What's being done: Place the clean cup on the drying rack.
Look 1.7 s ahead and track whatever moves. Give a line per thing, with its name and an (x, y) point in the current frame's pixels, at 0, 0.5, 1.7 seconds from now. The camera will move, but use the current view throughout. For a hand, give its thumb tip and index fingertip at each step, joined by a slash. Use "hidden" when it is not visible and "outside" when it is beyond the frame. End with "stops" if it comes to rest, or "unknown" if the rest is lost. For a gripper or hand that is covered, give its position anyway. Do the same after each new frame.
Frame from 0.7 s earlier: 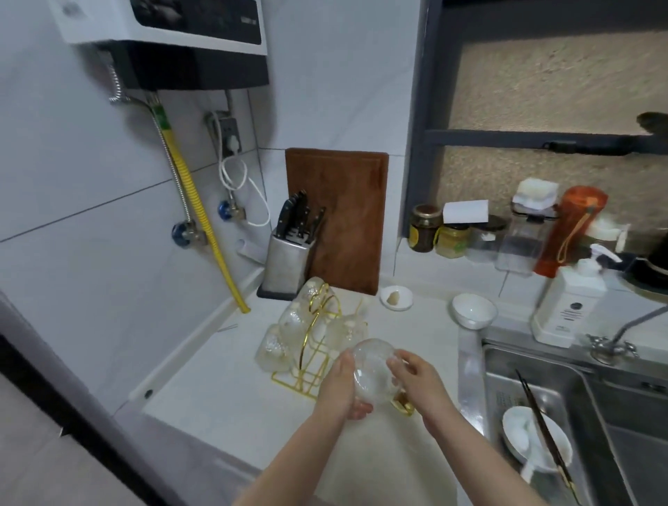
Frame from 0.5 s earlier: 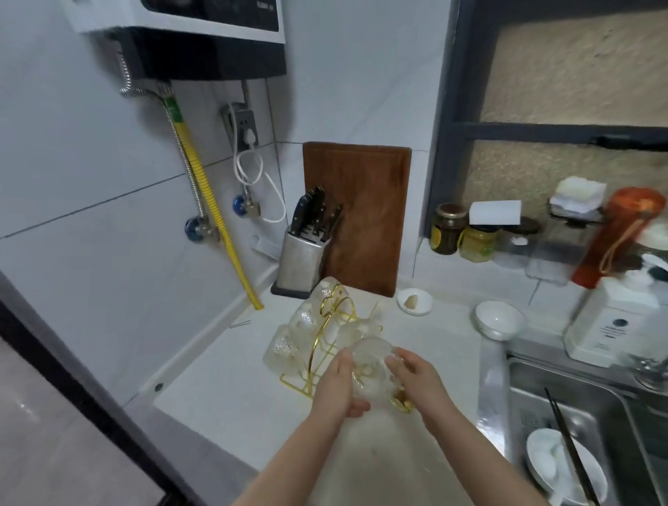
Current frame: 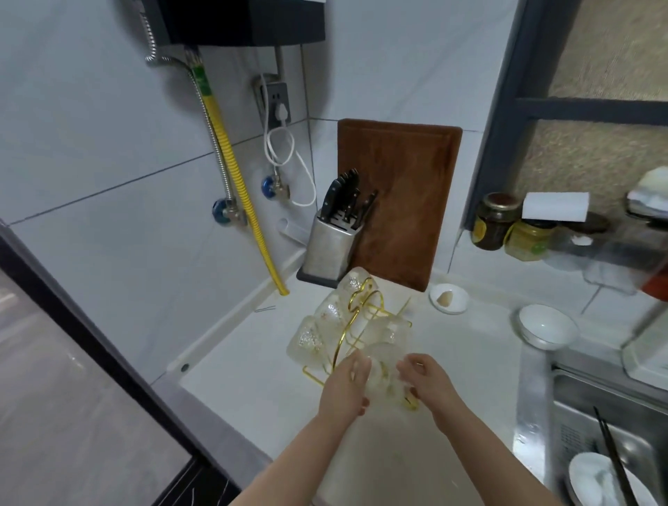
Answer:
left hand: (369, 355)/(364, 349) (368, 362)/(355, 352) (392, 383)/(394, 351)
right hand: (398, 362)/(402, 359) (390, 368)/(388, 369) (440, 436)/(450, 414)

